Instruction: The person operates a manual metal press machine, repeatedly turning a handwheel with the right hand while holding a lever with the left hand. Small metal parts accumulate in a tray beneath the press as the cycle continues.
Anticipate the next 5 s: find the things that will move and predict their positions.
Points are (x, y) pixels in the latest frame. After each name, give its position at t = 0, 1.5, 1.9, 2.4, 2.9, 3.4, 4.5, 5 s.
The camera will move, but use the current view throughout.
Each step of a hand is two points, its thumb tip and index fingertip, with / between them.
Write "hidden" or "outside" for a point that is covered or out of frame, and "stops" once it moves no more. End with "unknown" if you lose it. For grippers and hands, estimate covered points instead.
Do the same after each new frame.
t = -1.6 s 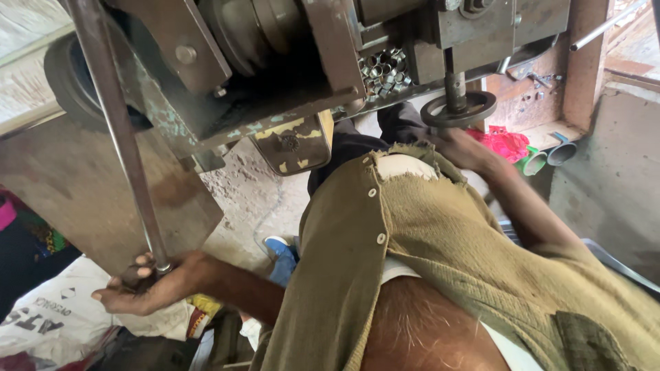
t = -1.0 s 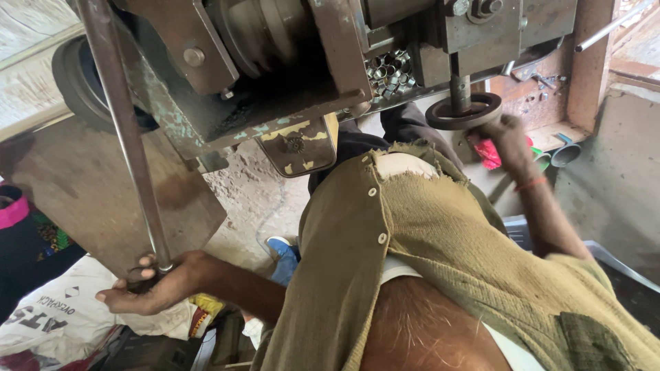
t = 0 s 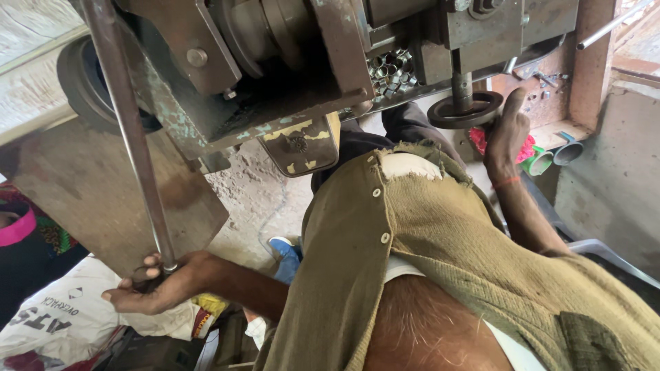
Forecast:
left hand: (113, 302)/(129, 281) (131, 270)/(105, 286) (111, 300)/(132, 281) (107, 299)/(131, 282) (143, 265)/(116, 288) (112, 304)/(127, 279) (104, 294)/(128, 280) (103, 294)/(123, 276)
right hand: (522, 96)/(486, 113) (439, 130)/(437, 124) (529, 90)/(484, 106) (438, 122)/(433, 126) (437, 140)/(428, 135) (464, 127)/(453, 125) (503, 100)/(475, 106) (466, 136)/(453, 140)

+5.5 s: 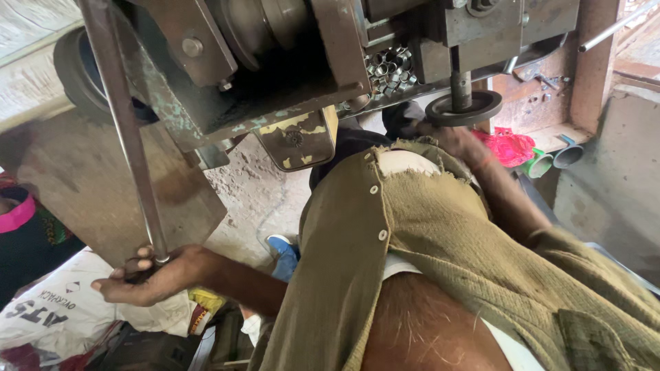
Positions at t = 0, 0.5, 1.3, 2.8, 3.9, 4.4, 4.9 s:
right hand: (430, 127)/(430, 122) (447, 117)/(443, 124) (458, 110)/(453, 119) (493, 105)/(467, 113) (453, 133)/(443, 133) (439, 131)/(436, 137) (467, 112)/(453, 119)

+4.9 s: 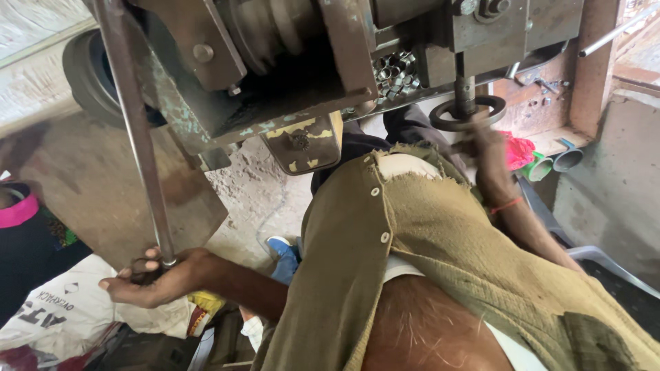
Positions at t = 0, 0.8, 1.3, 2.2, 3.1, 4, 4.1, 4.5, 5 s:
left hand: (106, 294)/(129, 273) (107, 292)/(130, 276) (122, 288)/(111, 272) (105, 296)/(129, 274) (107, 290)/(128, 272) (136, 262)/(103, 286) (134, 275)/(100, 284) (110, 292)/(132, 273) (114, 292)/(127, 270)
right hand: (469, 116)/(456, 123) (435, 129)/(432, 132) (437, 141)/(436, 133) (463, 122)/(456, 134) (431, 131)/(433, 132) (464, 128)/(455, 123) (479, 112)/(472, 107) (524, 107)/(480, 118) (530, 103)/(484, 107)

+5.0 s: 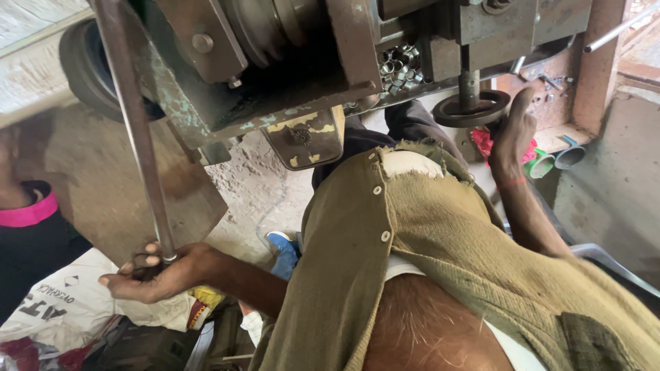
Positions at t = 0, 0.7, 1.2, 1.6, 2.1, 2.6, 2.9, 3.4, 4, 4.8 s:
black metal handwheel: (471, 107) (469, 107) (477, 102) (478, 101) (479, 105) (470, 108) (464, 108) (449, 112) (418, 128) (418, 128)
long shiny steel lever: (137, 130) (140, 130) (133, 120) (138, 117) (141, 122) (136, 125) (130, 133) (152, 151) (182, 174) (187, 164)
left hand: (111, 288)/(123, 266) (127, 278)/(116, 272) (121, 281)/(105, 270) (109, 283)/(132, 266) (113, 285)/(131, 263) (104, 277)/(122, 263) (105, 273)/(117, 264) (161, 241)/(169, 234) (216, 221)/(190, 208) (224, 217)/(203, 205)
right hand: (534, 98)/(487, 102) (444, 126)/(444, 126) (482, 119)/(472, 118) (482, 108)/(466, 123) (541, 80)/(495, 93) (438, 115)/(439, 115) (456, 129)/(442, 128) (422, 146)/(414, 145) (476, 32)/(479, 34) unknown

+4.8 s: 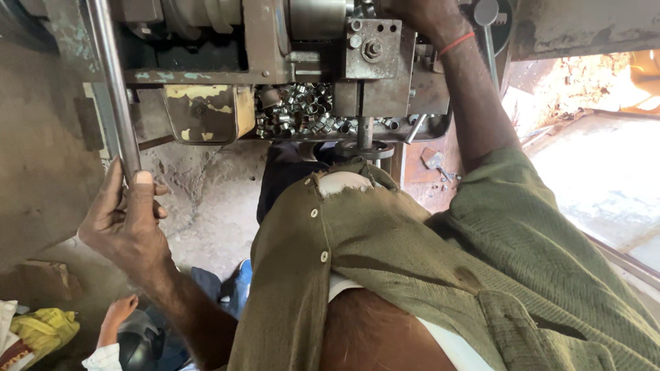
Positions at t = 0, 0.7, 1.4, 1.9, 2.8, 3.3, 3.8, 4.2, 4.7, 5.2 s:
long shiny steel lever: (117, 93) (121, 103) (123, 104) (119, 104) (127, 114) (114, 105) (114, 86) (73, 42) (108, 60) (66, 31)
left hand: (142, 175)/(116, 153) (146, 177)/(123, 154) (149, 179)/(125, 157) (148, 179)/(123, 161) (152, 178)/(125, 159) (147, 183)/(130, 169) (144, 179)/(126, 168) (114, 182)/(113, 179) (31, 223)/(85, 207) outside/(30, 226)

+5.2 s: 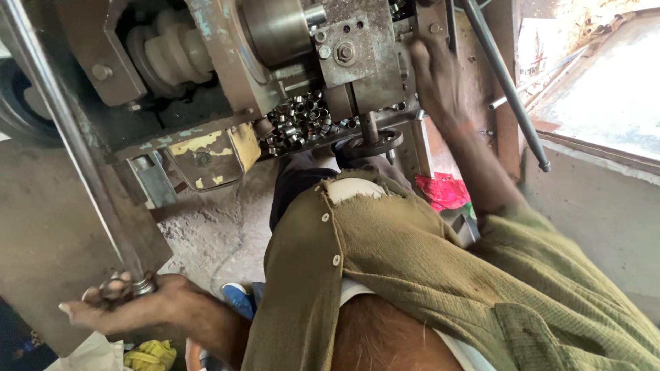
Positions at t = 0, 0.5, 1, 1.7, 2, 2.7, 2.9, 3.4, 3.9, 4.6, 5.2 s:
black metal handwheel: (372, 143) (372, 143) (382, 145) (398, 142) (394, 139) (394, 145) (392, 143) (392, 145) (393, 141) (392, 142) (391, 148)
long shiny steel lever: (74, 142) (92, 147) (75, 130) (56, 120) (48, 123) (50, 132) stops
left hand: (64, 314)/(90, 297) (59, 303)/(86, 290) (7, 316)/(57, 291) outside/(16, 306) outside/(3, 311) outside/(6, 313) outside/(4, 315) outside/(3, 314) outside/(4, 314) outside/(7, 312) outside/(4, 312)
right hand: (415, 47)/(414, 38) (402, 23)/(406, 41) (405, 162)/(410, 152) (363, 151)/(363, 145) (365, 158)/(361, 155) (369, 171)/(369, 164) (386, 162)/(386, 175) (382, 149)/(383, 142) (416, 138)/(397, 157) (439, 128)/(412, 155) (369, 152)/(369, 159)

